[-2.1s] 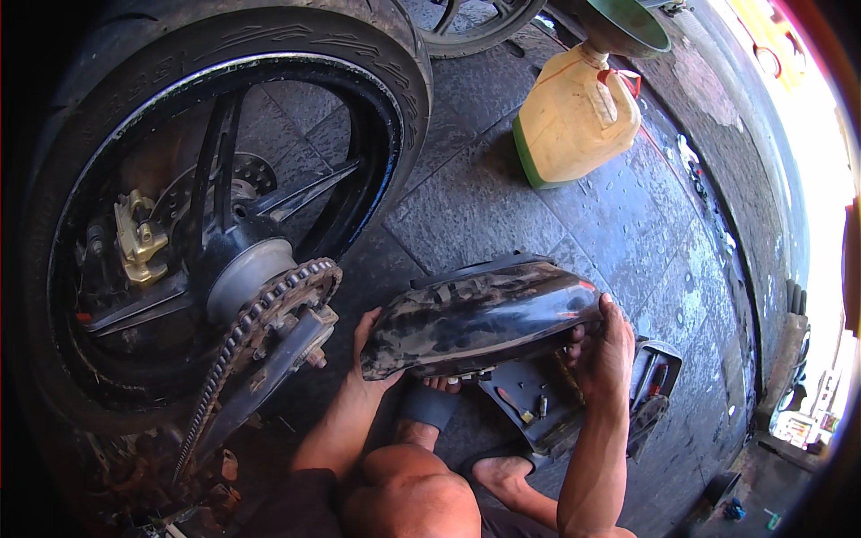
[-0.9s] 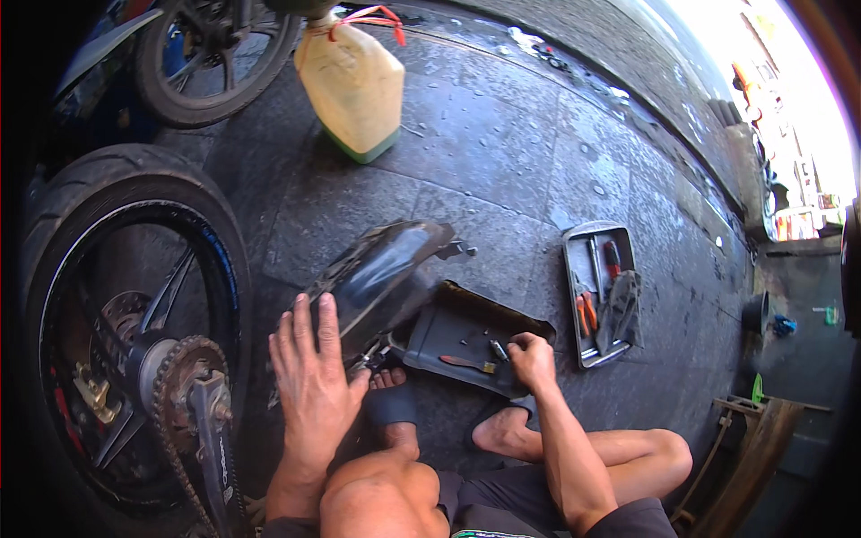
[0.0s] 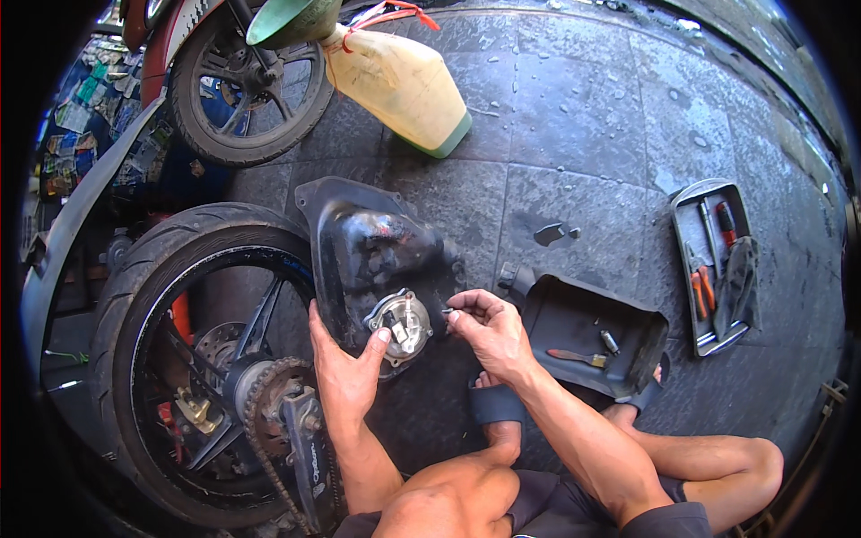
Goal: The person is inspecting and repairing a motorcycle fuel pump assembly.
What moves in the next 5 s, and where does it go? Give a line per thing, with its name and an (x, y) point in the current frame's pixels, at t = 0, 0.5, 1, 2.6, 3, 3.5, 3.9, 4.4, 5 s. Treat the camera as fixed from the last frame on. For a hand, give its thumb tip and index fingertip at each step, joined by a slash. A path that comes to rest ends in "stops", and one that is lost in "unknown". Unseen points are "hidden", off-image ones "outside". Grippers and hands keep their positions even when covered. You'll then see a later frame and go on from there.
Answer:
white fuel pump assembly: (401, 327) (397, 324) (403, 323) (407, 322) (412, 322) (416, 322) (407, 327) (381, 327) (378, 329)
metal retaining ring: (400, 327) (396, 323) (401, 322) (406, 321) (410, 321) (414, 320) (406, 326) (379, 327) (377, 327)
small metal nut: (448, 312) (398, 361) (403, 358) hidden hidden hidden hidden hidden hidden
small metal nut: hidden hidden hidden hidden hidden hidden hidden (463, 320) (398, 296)
left hand: (380, 332)/(313, 299) (374, 330)/(315, 303) (385, 331)/(316, 312) (389, 335)/(317, 305) (394, 333)/(322, 306) (398, 335)/(324, 305) (388, 334)/(318, 301) (370, 316)/(307, 301) (369, 313)/(312, 305)
right hand: (451, 315)/(448, 305) (405, 369)/(404, 355) (406, 365)/(410, 354) (407, 364)/(425, 367) (411, 363)/(429, 366) (412, 362)/(431, 368) (584, 328)/(595, 309) (474, 326)/(472, 316) (406, 298)/(404, 289)

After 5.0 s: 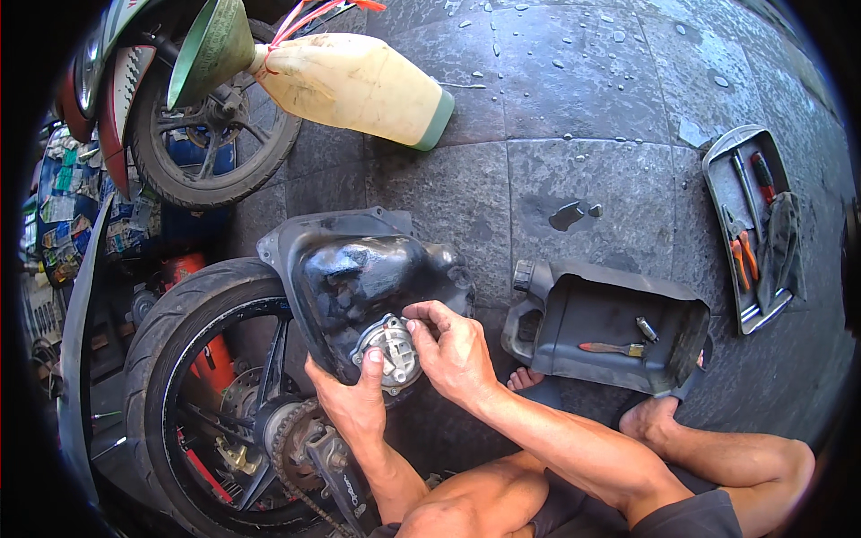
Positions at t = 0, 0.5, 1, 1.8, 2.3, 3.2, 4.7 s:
small metal nut: (405, 320) (397, 320) (389, 320) (376, 320) (376, 317) (373, 320) hidden
left hand: (375, 347)/(321, 341) (361, 342)/(315, 342) (355, 342)/(312, 345) (399, 373)/(341, 340) (394, 377)/(344, 344) (397, 379)/(351, 342) (372, 383)/(342, 352)
right hand: (413, 322)/(411, 309) (407, 317)/(403, 310) (428, 364)/(412, 316) (424, 367)/(384, 314) (425, 364)/(384, 310) (376, 325)/(387, 324) (428, 366)/(403, 322)

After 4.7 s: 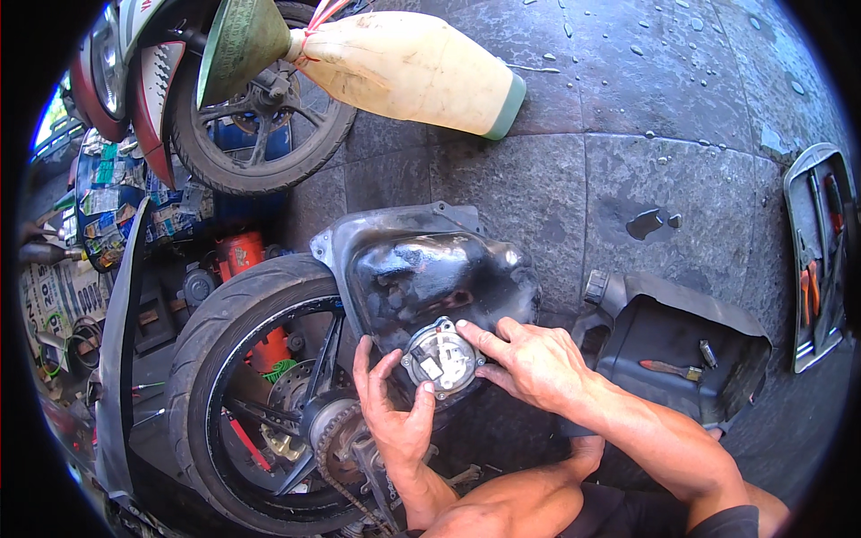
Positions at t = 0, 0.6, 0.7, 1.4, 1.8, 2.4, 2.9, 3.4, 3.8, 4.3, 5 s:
white fuel pump assembly: (443, 359) (446, 359) (447, 359) (444, 362) (446, 359) (451, 357) (453, 357) (459, 355) stops
metal retaining ring: (443, 359) (446, 359) (447, 359) (444, 362) (446, 359) (451, 357) (453, 357) (459, 355) stops
small metal nut: hidden hidden hidden hidden hidden (487, 359) (487, 356) (496, 357) (507, 352) (512, 348) (504, 348)
left hand: (426, 387)/(398, 355) (415, 393)/(389, 354) (408, 393)/(382, 354) (386, 371)/(362, 351) (388, 369)/(365, 352) (394, 375)/(376, 356) (393, 374)/(381, 357) (394, 379)/(389, 362) (407, 382)/(401, 362) stops
right hand: (486, 375)/(465, 328) (537, 365)/(521, 358) (530, 369)/(518, 363) (511, 367)/(514, 356) (502, 368)/(506, 355) (491, 368)/(498, 357) (490, 369)/(494, 355) (500, 368)/(504, 355) (513, 361)/(516, 349) (520, 358)/(519, 345) (512, 359)/(511, 343)

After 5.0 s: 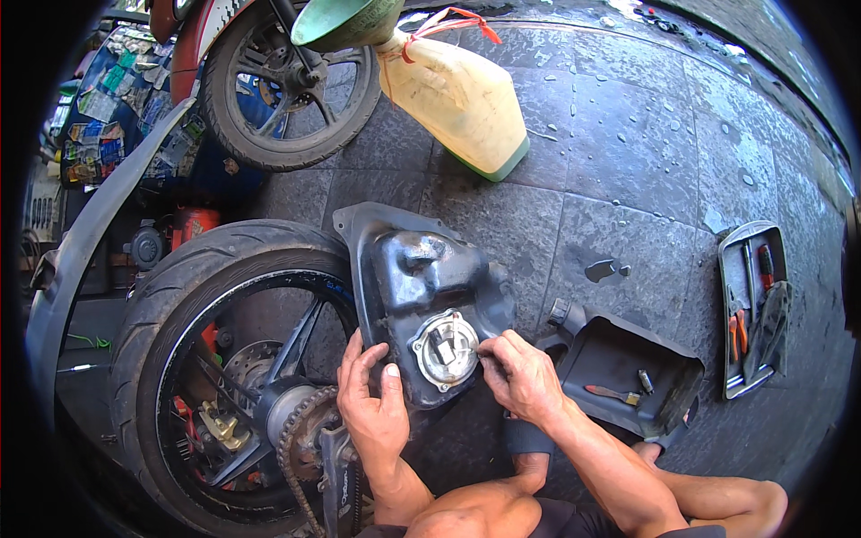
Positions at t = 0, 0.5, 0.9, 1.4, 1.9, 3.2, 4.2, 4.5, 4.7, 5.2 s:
white fuel pump assembly: (447, 350) (457, 349) (464, 345) (468, 343) (475, 342) (479, 337) hidden hidden hidden hidden
metal retaining ring: (447, 350) (453, 350) (455, 349) (454, 353) (460, 352) (461, 351) (452, 364) stops
small metal nut: hidden hidden (463, 382) (472, 378) (488, 370) hidden hidden hidden hidden hidden
small metal nut: (479, 352) (500, 357) hidden hidden hidden hidden hidden hidden hidden hidden
left hand: (391, 371)/(384, 350) (417, 373)/(393, 348) (434, 376)/(399, 347) (443, 376)/(405, 350) (452, 372)/(415, 347) stops
right hand: (484, 364)/(486, 348) (500, 358)/(496, 348) (459, 388)/(474, 387) (472, 381)/(485, 378) (480, 375)/(495, 376) (479, 356)/(484, 345) (461, 348)/(465, 333) (462, 349)/(465, 335) (464, 350)/(466, 334) (477, 352)/(479, 340)

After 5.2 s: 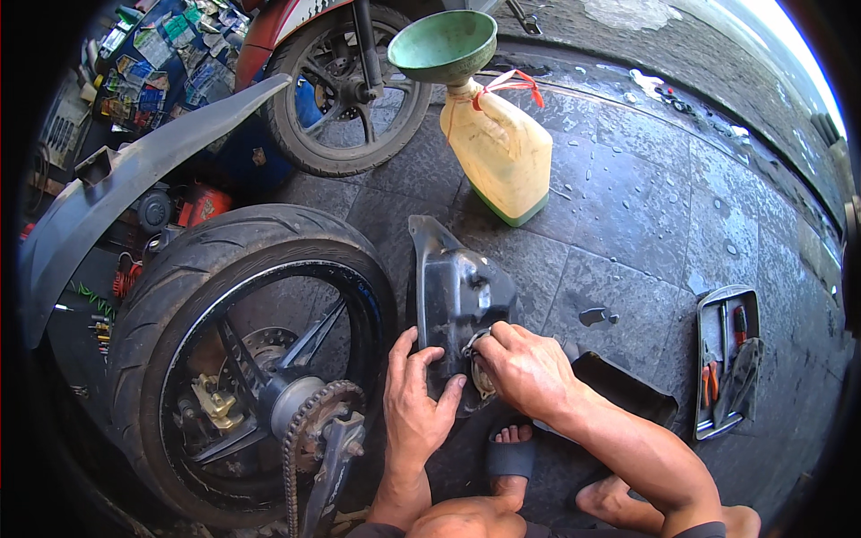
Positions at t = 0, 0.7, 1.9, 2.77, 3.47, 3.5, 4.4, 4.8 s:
white fuel pump assembly: hidden (489, 361) (488, 362) (492, 367) (481, 360) (481, 360) (469, 365) (468, 364)
metal retaining ring: (480, 363) (486, 361) (579, 411) (582, 399) stops
left hand: (459, 381)/(438, 352) (457, 379)/(437, 350) (456, 379)/(436, 349) (448, 377)/(425, 347) (441, 377)/(421, 346) (442, 377)/(421, 346) (437, 382)/(416, 346) (437, 381)/(414, 346)
right hand: (487, 365)/(491, 354) (557, 403)/(562, 406) (575, 436)/(602, 406) (486, 365)/(503, 345) (489, 389)/(479, 346) (487, 392)/(475, 349) (480, 395)/(467, 339) (480, 392)/(470, 336)

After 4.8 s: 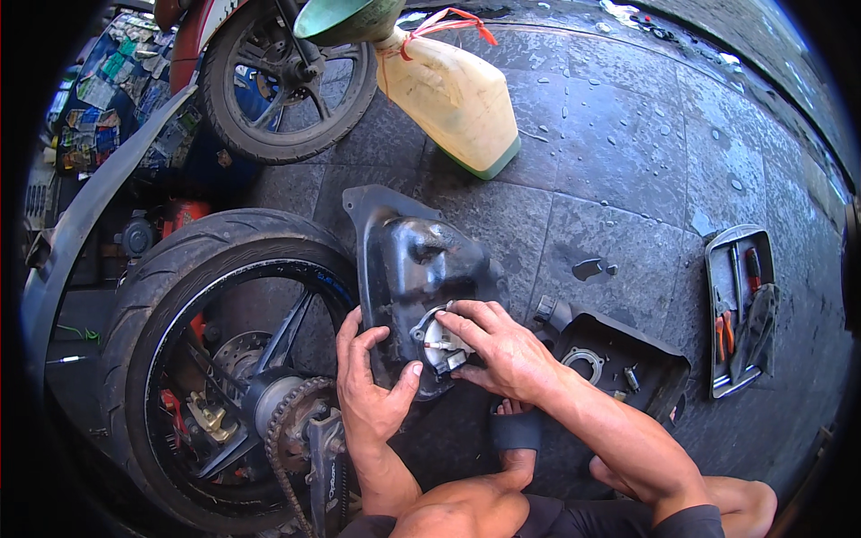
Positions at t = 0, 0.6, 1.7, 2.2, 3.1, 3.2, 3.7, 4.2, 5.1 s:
black metal fuel tank: (424, 285) (411, 282) (416, 282) (408, 283) stops
white fuel pump assembly: (447, 343) (418, 342) (427, 341) (422, 342) (424, 344) (421, 345) stops
metal retaining ring: (581, 367) (581, 367) (593, 373) (473, 354) (426, 344) (422, 346) (418, 346) stops
left hand: (415, 366)/(383, 332) (430, 363)/(361, 327) (435, 359)/(365, 323) (373, 357)/(362, 331) (419, 362)/(362, 330) (417, 363)/(361, 330) (396, 366)/(356, 331) (394, 365)/(355, 330) (392, 375)/(356, 330)
right hand: (466, 371)/(444, 313) (449, 365)/(441, 312) (596, 380)/(604, 363) (497, 346)/(485, 328) (445, 360)/(452, 304) (438, 392)/(444, 312) (434, 391)/(429, 309) (430, 384)/(432, 306) (441, 379)/(426, 311)

